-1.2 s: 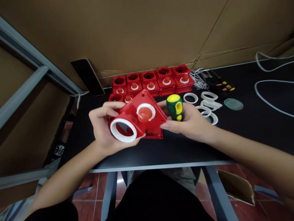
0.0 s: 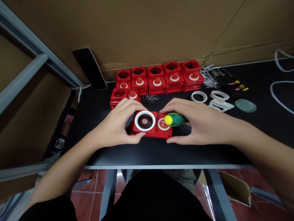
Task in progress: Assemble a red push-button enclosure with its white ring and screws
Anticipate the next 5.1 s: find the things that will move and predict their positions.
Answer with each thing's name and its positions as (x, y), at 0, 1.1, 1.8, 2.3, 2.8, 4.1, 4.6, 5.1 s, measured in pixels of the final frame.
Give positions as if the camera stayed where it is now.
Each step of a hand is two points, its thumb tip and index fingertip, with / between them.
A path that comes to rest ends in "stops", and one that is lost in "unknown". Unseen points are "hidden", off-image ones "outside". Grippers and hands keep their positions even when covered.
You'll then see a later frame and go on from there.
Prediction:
red enclosure cover with white ring: (153, 123) (151, 124) (150, 124) (150, 123) (150, 123) (151, 124) (145, 124) (142, 124)
green and yellow screwdriver: (176, 120) (181, 105) (172, 107) (165, 102) stops
left hand: (143, 131)/(147, 115) (142, 131)/(145, 115) (144, 134)/(144, 114) (144, 134)/(143, 117) (142, 133)/(145, 117) (139, 139)/(144, 105) (134, 136)/(142, 105) (127, 140)/(133, 103)
right hand: (166, 142)/(159, 117) (170, 114)/(174, 110) (169, 110)/(163, 103) (165, 136)/(152, 116) (165, 136)/(152, 116) (165, 105)/(158, 100) (155, 109)/(152, 102) (155, 108)/(152, 105)

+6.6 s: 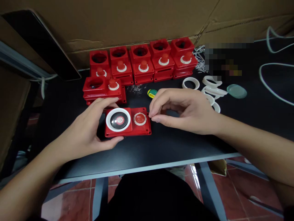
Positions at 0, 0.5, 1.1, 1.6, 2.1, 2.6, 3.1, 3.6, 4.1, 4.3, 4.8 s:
green and yellow screwdriver: (153, 94) (153, 94) (153, 94) (153, 94) (153, 94) (153, 94) (153, 94) (153, 94) (163, 99) (171, 80) (183, 84)
small silver screw: (150, 118) (149, 131) (147, 132) (147, 131) hidden hidden hidden (148, 131) stops
right hand: (151, 123)/(153, 119) (151, 132)/(151, 133) (154, 132)/(151, 134) (160, 127)/(149, 131) (153, 129)/(147, 130) (152, 132)/(149, 132) (153, 132)/(158, 135) (160, 113)/(158, 111) (164, 104)/(164, 100) (166, 96)/(170, 91) (174, 104)/(169, 91)

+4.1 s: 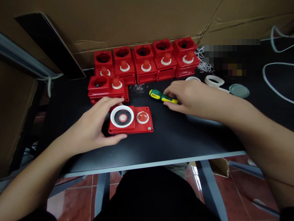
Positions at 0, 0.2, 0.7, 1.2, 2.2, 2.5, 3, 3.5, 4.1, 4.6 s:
red enclosure cover with white ring: (131, 119) (131, 119) (131, 119) (131, 119) (131, 120) (130, 120) (127, 120) (128, 114) stops
green and yellow screwdriver: (164, 98) (173, 78) (186, 81) (189, 82) hidden hidden (156, 121) (150, 110) (167, 97) (155, 106)
small silver screw: (149, 128) (149, 128) (149, 128) (149, 128) (149, 134) (149, 131) (146, 127) (144, 124) stops
left hand: (126, 134)/(125, 102) (125, 134)/(126, 102) (127, 135)/(128, 102) (127, 134)/(128, 102) (126, 135)/(125, 103) (126, 133)/(125, 105) (124, 133)/(123, 104) (122, 127)/(119, 96) stops
right hand: (166, 103)/(166, 99) (168, 95)/(172, 90) (176, 101)/(171, 88) (177, 105)/(174, 93) unknown

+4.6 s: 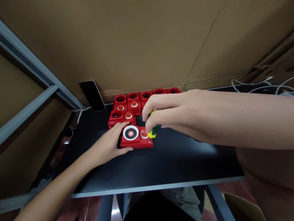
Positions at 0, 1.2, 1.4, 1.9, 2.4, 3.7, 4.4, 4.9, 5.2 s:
green and yellow screwdriver: (154, 130) (159, 125) (159, 124) (160, 124) hidden (159, 125) (157, 122) (159, 126) (159, 128)
right hand: (166, 121)/(150, 137) (164, 126)/(162, 127) (159, 126)/(162, 125) (148, 135)/(158, 126) unknown

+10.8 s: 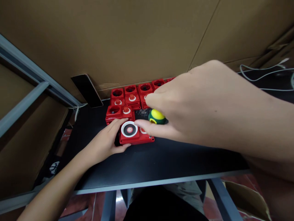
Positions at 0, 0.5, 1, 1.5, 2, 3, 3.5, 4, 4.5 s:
red enclosure cover with white ring: (137, 133) (137, 133) (138, 132) (137, 133) (136, 134) (137, 134) (138, 134) (138, 136) (140, 141)
green and yellow screwdriver: (156, 119) (177, 95) (185, 95) (166, 105) (161, 127) stops
left hand: (128, 142)/(129, 122) (129, 143)/(129, 121) (130, 143)/(129, 121) (131, 146)/(129, 122) (128, 144)/(130, 122) (130, 144)/(130, 124) (130, 145)/(131, 125) (131, 148)/(132, 125) (131, 152)/(136, 129)
right hand: (133, 124)/(168, 115) (153, 88)/(203, 80) (188, 75)/(208, 89) (166, 107)/(169, 102) (164, 135)/(159, 124) (196, 94)/(192, 95) (198, 100)/(195, 100) (192, 98)/(192, 95) (161, 124)/(159, 126)

